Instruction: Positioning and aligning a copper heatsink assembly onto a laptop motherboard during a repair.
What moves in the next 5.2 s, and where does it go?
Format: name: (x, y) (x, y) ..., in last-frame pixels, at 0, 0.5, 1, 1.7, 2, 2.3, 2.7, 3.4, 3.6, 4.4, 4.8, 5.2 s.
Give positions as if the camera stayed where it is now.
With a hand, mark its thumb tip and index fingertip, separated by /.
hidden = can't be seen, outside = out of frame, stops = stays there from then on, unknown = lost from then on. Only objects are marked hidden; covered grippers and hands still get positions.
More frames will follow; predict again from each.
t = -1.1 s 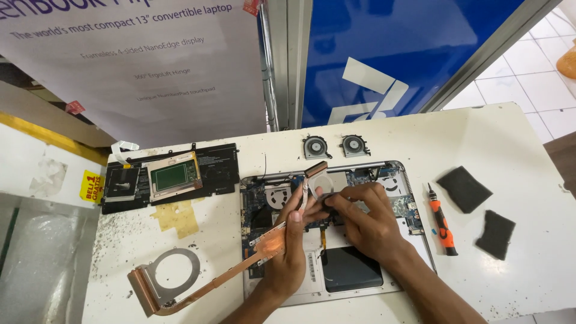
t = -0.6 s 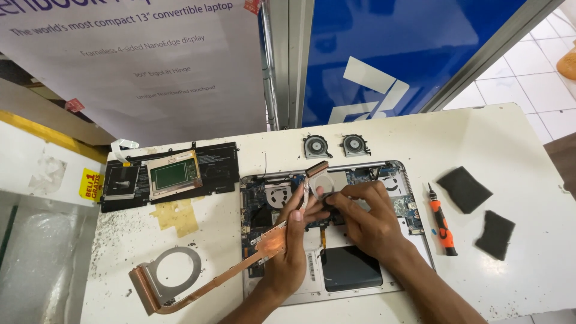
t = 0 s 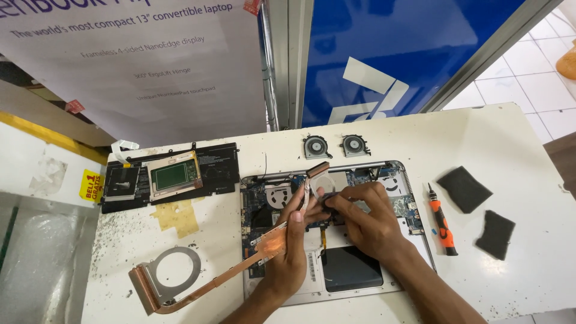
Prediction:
small black foam piece: (328, 201) (330, 197) (329, 199) (329, 201) (328, 201) (326, 203) (328, 202) (333, 199) (339, 193) (346, 193) (333, 198) (331, 200)
right hand: (346, 200)/(331, 200) (348, 195)/(337, 193) (345, 198)/(335, 195) (345, 200)/(332, 199) (345, 201)/(331, 200) (349, 199)/(332, 200) (346, 198)/(330, 203) (352, 193)/(337, 196) (353, 188)/(341, 191) (363, 186)/(350, 190) (350, 193)/(339, 196) (348, 198)/(335, 198)

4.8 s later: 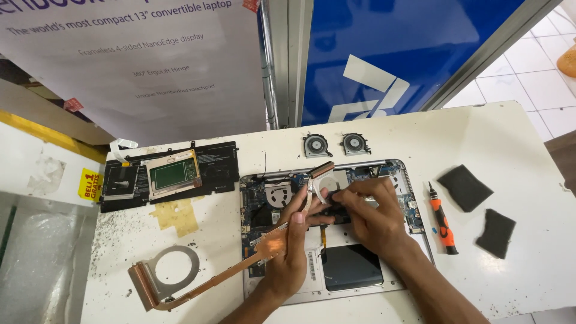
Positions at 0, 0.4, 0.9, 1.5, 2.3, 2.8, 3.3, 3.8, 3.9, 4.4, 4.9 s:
copper heatsink assembly: (271, 243) (271, 243) (270, 242) (271, 243) (267, 243) (266, 241) (264, 243) (268, 239) (273, 240) (286, 245) (279, 238)
small black foam piece: (333, 197) (331, 199) (333, 193) (333, 196) (330, 202) (340, 192) (337, 202) (352, 192) (356, 191) hidden hidden
left hand: (299, 217)/(305, 184) (299, 217)/(305, 185) (299, 217)/(304, 185) (298, 216)/(304, 184) (295, 217)/(301, 185) (292, 215)/(299, 183) (295, 217)/(300, 183) (304, 218)/(313, 187) (309, 219)/(318, 188) (319, 225)/(330, 197) (312, 221)/(322, 196)
right hand: (351, 192)/(339, 195) (348, 197)/(335, 197) (349, 191)/(339, 191) (349, 192)/(338, 192) (347, 199)/(334, 199) (364, 189)/(342, 189) (357, 194)/(341, 200) (367, 184)/(355, 190) (373, 184)/(362, 189) (352, 195)/(345, 197) (343, 199)/(344, 204)

